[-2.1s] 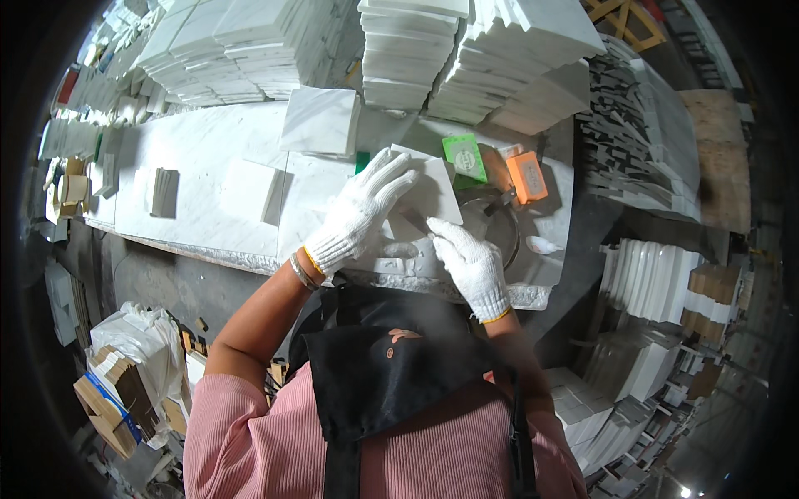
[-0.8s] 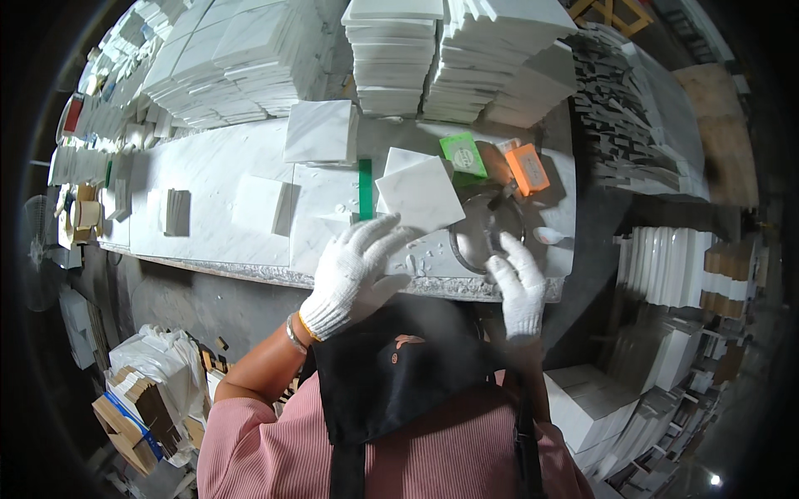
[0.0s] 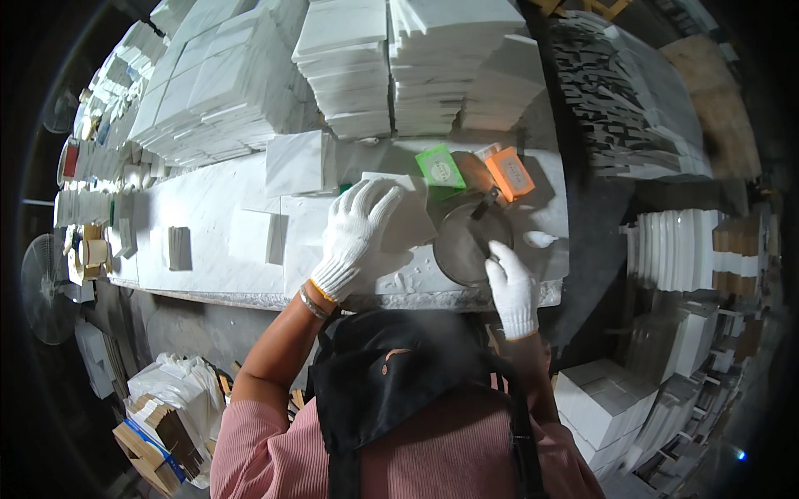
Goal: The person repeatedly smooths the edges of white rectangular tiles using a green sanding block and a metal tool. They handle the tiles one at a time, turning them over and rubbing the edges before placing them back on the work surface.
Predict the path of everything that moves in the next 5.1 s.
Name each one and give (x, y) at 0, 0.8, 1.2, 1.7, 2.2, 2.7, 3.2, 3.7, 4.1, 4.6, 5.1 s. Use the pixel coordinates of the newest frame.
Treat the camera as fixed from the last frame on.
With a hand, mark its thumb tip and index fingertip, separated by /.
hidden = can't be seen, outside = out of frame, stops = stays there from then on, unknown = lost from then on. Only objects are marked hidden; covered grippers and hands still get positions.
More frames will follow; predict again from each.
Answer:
green sanding block: (439, 170) (437, 163) (448, 155) (459, 226) (456, 230) (451, 206) (457, 235) (458, 212) (460, 204) (459, 220) (473, 206)
flat metal scraper blade: (482, 243) (479, 262) (479, 262) hidden hidden hidden hidden hidden hidden hidden hidden
left hand: (401, 250)/(398, 189) (400, 256)/(399, 196) (407, 257)/(402, 195) (416, 253)/(420, 197) (408, 256)/(415, 203) (410, 252)/(416, 201) (411, 255)/(417, 203) (416, 250)/(417, 203) (415, 250)/(417, 204) (412, 253)/(415, 201) (422, 249)/(404, 195)
right hand: (492, 261)/(496, 241) (447, 175)/(436, 144) (460, 171)/(455, 128) (464, 229)/(467, 201) (451, 231)/(465, 199) (451, 211)/(457, 186) (454, 240)/(465, 195) (453, 221)/(470, 192) (456, 212)/(467, 185) (451, 228)/(461, 196) (472, 203)/(473, 179)

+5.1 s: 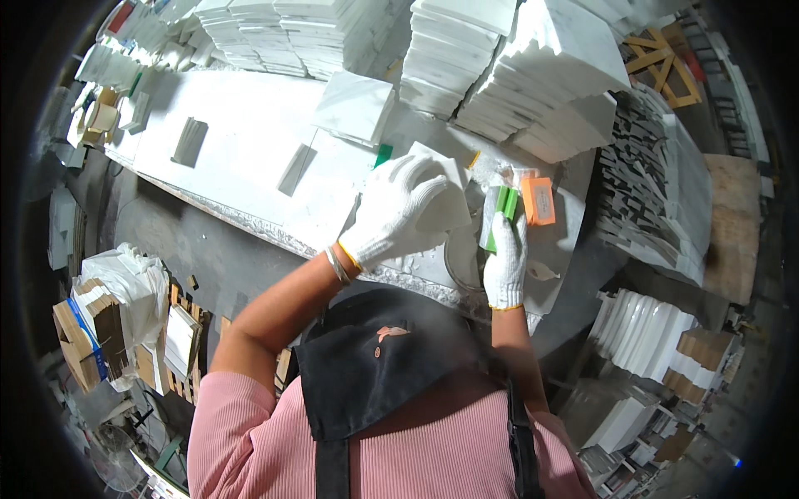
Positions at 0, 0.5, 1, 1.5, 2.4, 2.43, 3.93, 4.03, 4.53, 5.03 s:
white square marble tile: (432, 200) (427, 210) (434, 216) (438, 216) (438, 216) (436, 216) (434, 215) (433, 214) (430, 211) (426, 208)
green sanding block: (499, 217) (484, 215) (486, 196) (481, 226) (490, 199) (487, 194) (485, 196) (481, 203) (509, 178) (494, 159)
left hand: (438, 236)/(446, 180) (405, 251)/(434, 183) (432, 250)/(446, 188) (433, 248)/(445, 189) (437, 245)/(447, 187) (436, 245)/(447, 186) (435, 247)/(447, 182) (433, 245)/(444, 182) (430, 253)/(438, 178) (457, 308)/(485, 276)
right hand: (500, 213)/(506, 192) (491, 213)/(491, 191) (482, 202)/(491, 187) (476, 222)/(502, 196) (474, 214)/(497, 191) (476, 213)/(496, 190) (473, 212)/(492, 186) (476, 215)/(491, 188) (503, 175)/(515, 160) (516, 201)/(528, 180)

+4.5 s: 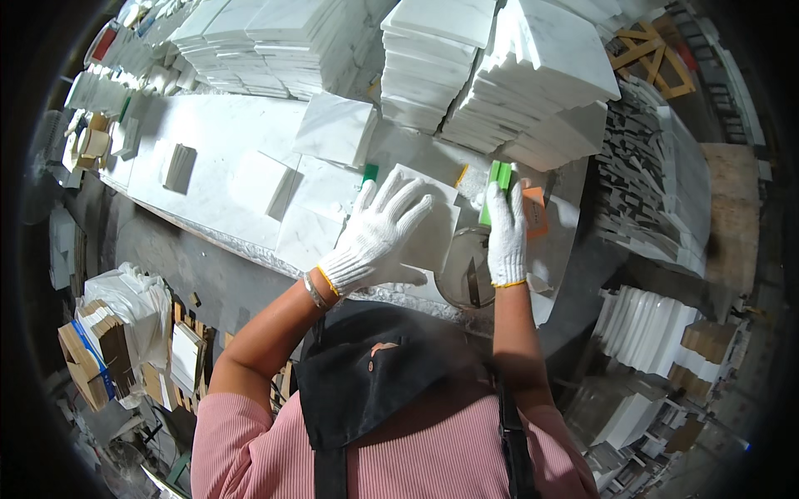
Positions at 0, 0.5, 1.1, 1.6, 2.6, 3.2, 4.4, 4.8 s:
green sanding block: (497, 191) (480, 174) stops
flat metal scraper blade: (473, 284) (473, 284) (482, 284) (480, 277) (437, 212) (424, 230) (418, 227) (421, 233)
left hand: (420, 272)/(423, 197) (449, 325)/(476, 292) (429, 273)/(437, 207) (424, 251)/(413, 180) (419, 270)/(441, 176) (416, 267)/(440, 175) (423, 245)/(433, 197) (427, 228)/(430, 204)
right hand: (490, 188)/(503, 170) (504, 215)/(516, 192) (469, 286)/(488, 285) (483, 280)/(495, 281) (461, 235)/(462, 213) (452, 249)/(450, 228) (452, 234)/(447, 211) (465, 242)/(451, 220)

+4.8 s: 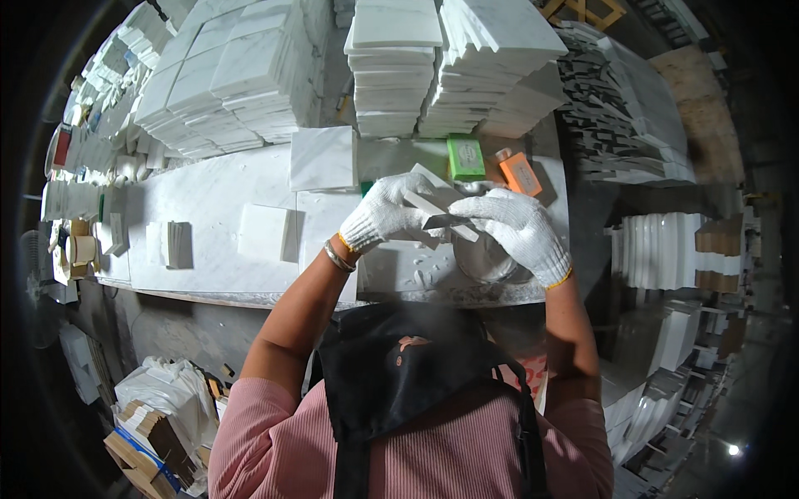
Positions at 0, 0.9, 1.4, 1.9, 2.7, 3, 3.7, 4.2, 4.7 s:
flat metal scraper blade: (447, 221) (458, 225) (461, 236) (445, 212) (457, 210) (465, 209) (485, 210) (468, 205) (472, 207)
right hand: (478, 221)/(460, 206) (492, 229)/(474, 212) (496, 240)/(474, 226) (475, 211)/(459, 194) (486, 228)/(476, 206) (489, 230)/(481, 202) (501, 239)/(499, 206) (479, 237)/(479, 206) (479, 238)/(479, 205)

